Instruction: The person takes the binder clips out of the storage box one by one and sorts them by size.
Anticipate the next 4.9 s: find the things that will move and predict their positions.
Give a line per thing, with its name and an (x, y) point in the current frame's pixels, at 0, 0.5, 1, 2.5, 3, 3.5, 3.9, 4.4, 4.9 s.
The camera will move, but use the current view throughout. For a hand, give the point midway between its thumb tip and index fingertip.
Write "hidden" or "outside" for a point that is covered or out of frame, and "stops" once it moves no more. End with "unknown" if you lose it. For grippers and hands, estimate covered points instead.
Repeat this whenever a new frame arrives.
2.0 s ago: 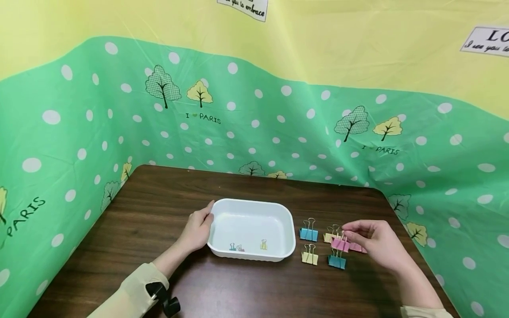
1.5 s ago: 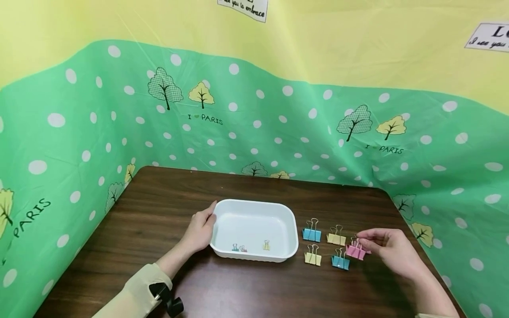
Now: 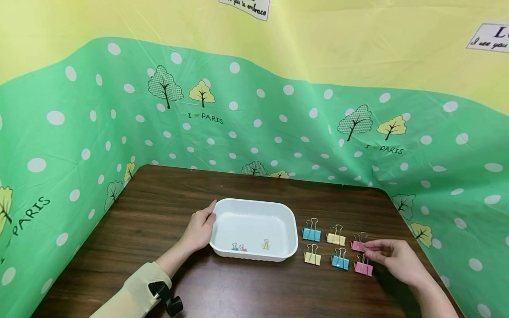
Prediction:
small yellow binder clip: (266, 246) (266, 246) (266, 246) (266, 246) (266, 246) (266, 246) (266, 241) (273, 234) (294, 237)
right hand: (374, 253) (367, 230) (338, 220) (275, 231) (273, 239) (271, 241) (272, 236) (280, 230) (300, 234)

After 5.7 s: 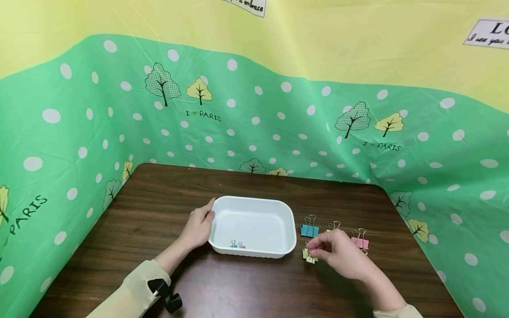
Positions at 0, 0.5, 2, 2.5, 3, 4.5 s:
small yellow binder clip: (306, 254) (311, 272) stops
right hand: (317, 254) (316, 267) (299, 225) (274, 215) (256, 224) (252, 239)

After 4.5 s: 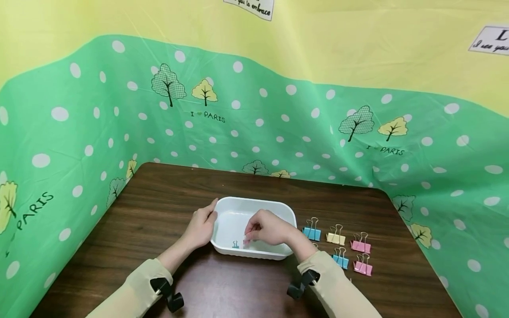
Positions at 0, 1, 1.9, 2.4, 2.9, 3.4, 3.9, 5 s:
small pink binder clip: (247, 245) (285, 228) (332, 249) (337, 273) (337, 279) stops
right hand: (254, 240) (294, 227) (343, 250) (347, 272) (347, 279) (347, 279) (349, 267) (285, 225)

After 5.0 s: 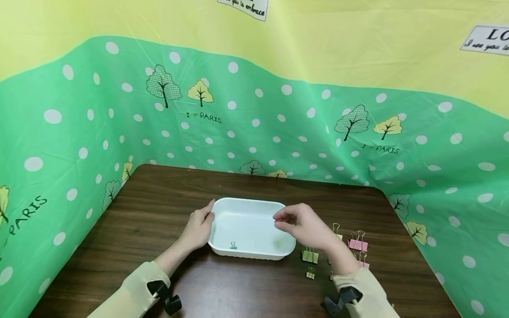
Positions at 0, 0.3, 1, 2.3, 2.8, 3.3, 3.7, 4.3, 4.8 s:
small blue binder clip: (234, 247) (234, 247) (234, 247) (231, 245) (247, 232) (277, 229) (302, 233) (331, 248) (349, 262)
right hand: (283, 225) (264, 225) (243, 239) (238, 244) (256, 232) (289, 229) (314, 232) (343, 246) (362, 259)

